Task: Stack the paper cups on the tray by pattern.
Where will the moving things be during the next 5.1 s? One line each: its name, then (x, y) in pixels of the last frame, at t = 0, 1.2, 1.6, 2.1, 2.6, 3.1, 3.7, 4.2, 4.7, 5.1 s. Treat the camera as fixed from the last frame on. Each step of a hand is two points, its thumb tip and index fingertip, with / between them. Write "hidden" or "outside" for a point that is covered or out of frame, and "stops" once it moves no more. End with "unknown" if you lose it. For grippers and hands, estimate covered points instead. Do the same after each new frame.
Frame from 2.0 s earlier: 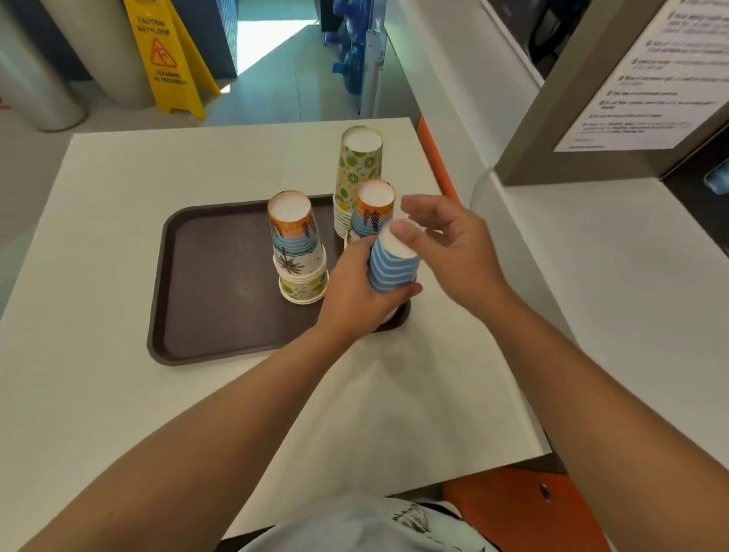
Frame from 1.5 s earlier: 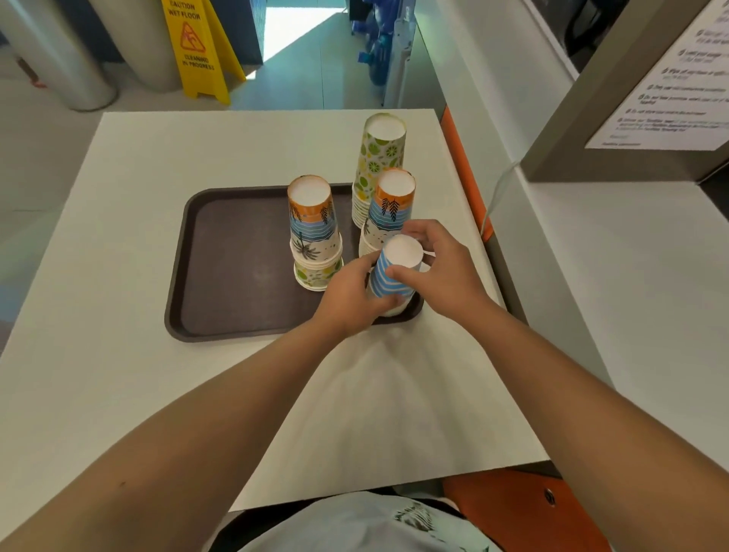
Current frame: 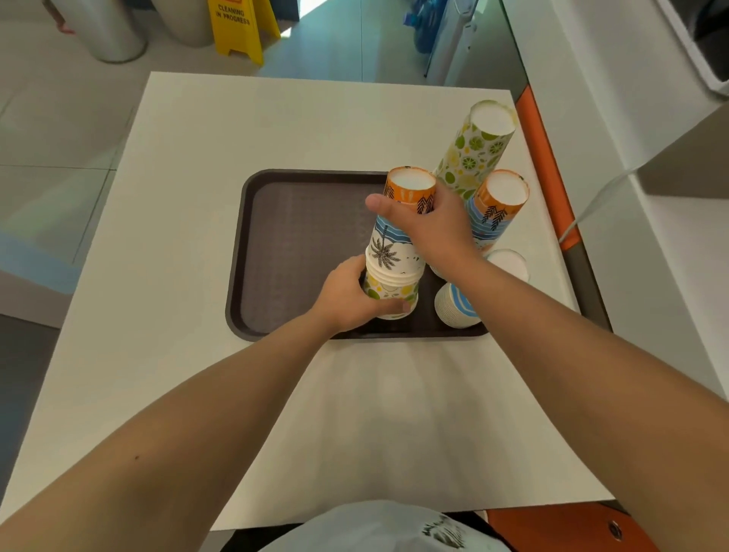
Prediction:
few nested palm tree cups: (401, 222) (515, 196) (553, 191) (553, 191) hidden hidden hidden hidden hidden hidden
palm tree paper cup: hidden (406, 182) (440, 159) (564, 91) (497, 202) (497, 202) (498, 201) (505, 198) (501, 204) hidden
citrus pattern paper cup: (391, 296) (397, 260) (417, 250) (413, 230) (408, 176) (490, 38) (475, 139) (466, 145) (471, 149) hidden
left hand: (405, 303)/(391, 262) (414, 269)/(395, 235) (436, 262)/(416, 222) (430, 271)/(404, 234) (432, 220)/(406, 187) (516, 102)/(468, 63) (477, 183)/(455, 137) (474, 191)/(446, 150) (471, 200)/(443, 134) (443, 225)/(435, 194)
right hand: (367, 198)/(391, 184) (463, 181)/(517, 155) (410, 136)/(446, 116) (539, 50)/(570, 54) (478, 204)/(505, 180) (481, 205)/(505, 183) (482, 209)/(503, 186) (492, 212)/(501, 178) (485, 213)/(504, 186) (495, 262)/(535, 227)

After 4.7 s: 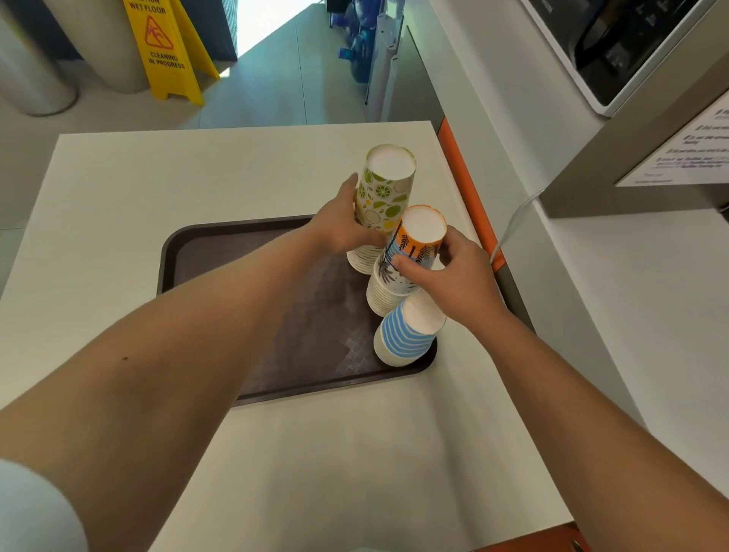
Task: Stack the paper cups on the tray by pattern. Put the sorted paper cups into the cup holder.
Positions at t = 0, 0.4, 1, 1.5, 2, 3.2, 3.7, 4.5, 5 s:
stack of blue zigzag cups: (408, 330) (408, 330) (403, 327) (423, 320) (436, 316) (418, 312) (422, 300) (524, 370) outside
stack of palm tree cups: (403, 263) (403, 263) (410, 250) (405, 253) (398, 261) (335, 257) (318, 293) (383, 350) (543, 368)
left hand: (389, 240)/(357, 177) (357, 274)/(348, 242) (433, 278)/(409, 220) (430, 267)/(408, 229) (424, 288)/(399, 244) (366, 253)/(340, 229) (333, 260)/(316, 268) (409, 324)/(395, 319) (658, 340)/(609, 349)
right hand: (396, 258)/(413, 227) (407, 308)/(447, 264) (376, 334)/(411, 294) (405, 313)/(435, 284) (428, 301)/(450, 280) (399, 291)/(422, 271) (408, 265)/(417, 264) (521, 317)/(518, 328) outside

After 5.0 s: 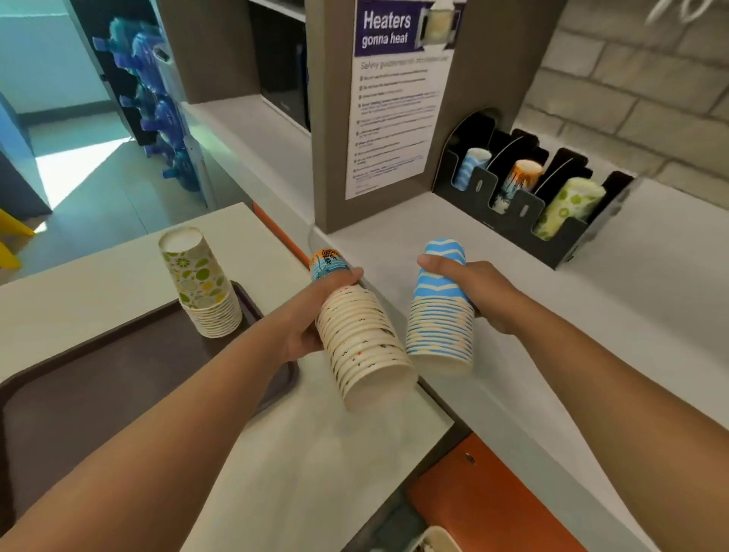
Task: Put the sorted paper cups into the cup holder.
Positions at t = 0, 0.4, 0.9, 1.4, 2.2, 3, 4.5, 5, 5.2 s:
stack of blue zigzag cups: (441, 307) (489, 278) (498, 195) (525, 110) (486, 127) (478, 148) stops
stack of palm tree cups: (358, 332) (397, 296) (414, 248) (445, 234) (453, 225) (479, 202) (541, 109) (545, 148) (544, 149)
left hand: (363, 274)/(363, 295) (407, 239)/(401, 264) (428, 197)/(419, 222) (456, 187)/(447, 213) (457, 181)/(452, 203) (463, 160)/(475, 180) (566, 111)/(529, 95) (558, 142)/(535, 124) (555, 144)/(533, 132)
right hand: (419, 260)/(427, 279) (476, 222)/(480, 246) (495, 134)/(499, 160) (533, 56)/(541, 84) (475, 108)/(511, 98) (537, 130)/(547, 123) (561, 168)/(571, 145) stops

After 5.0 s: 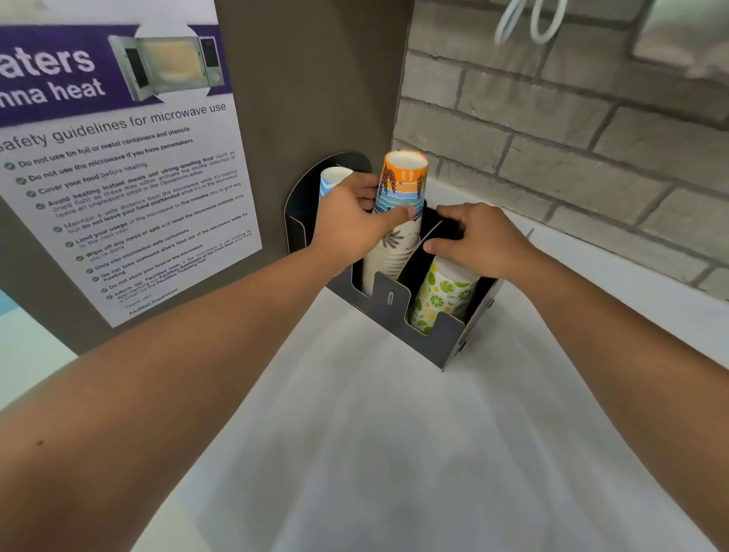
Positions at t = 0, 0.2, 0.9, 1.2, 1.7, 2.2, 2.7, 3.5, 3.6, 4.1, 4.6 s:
stack of citrus pattern cups: outside outside outside outside outside outside outside outside outside outside (278, 396)
left hand: (411, 211)/(383, 183) (409, 213)/(383, 193) (213, 300)/(198, 263) outside outside outside outside outside outside outside (26, 468)/(74, 405)
right hand: (424, 244)/(438, 202) (423, 246)/(439, 201) (318, 286)/(351, 237) outside outside outside outside outside outside outside (135, 416)/(236, 381)

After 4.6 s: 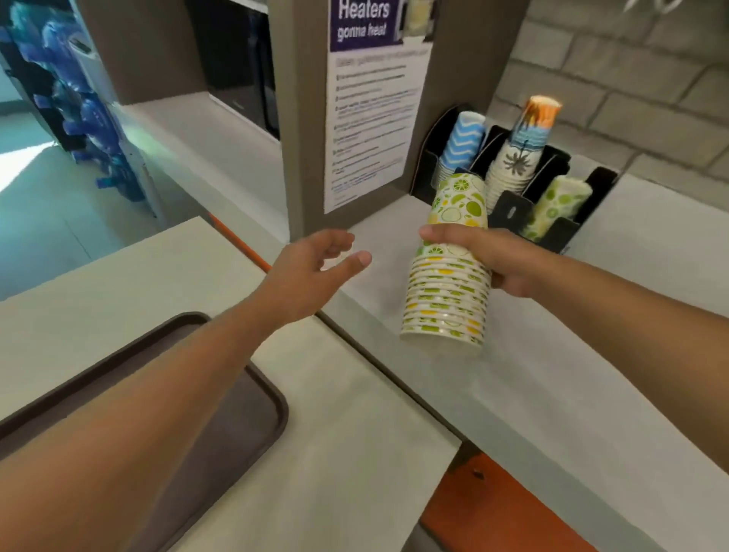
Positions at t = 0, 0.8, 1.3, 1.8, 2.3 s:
stack of citrus pattern cups: (451, 262) (628, 99) (626, 95) (594, 136) (588, 154)
left hand: (370, 251)/(357, 237) (528, 216)/(522, 183) (522, 218)/(522, 187) stops
right hand: (418, 233)/(439, 240) (601, 72)/(608, 87) (598, 78)/(619, 84) (558, 137)/(601, 122) (554, 155)/(607, 129)

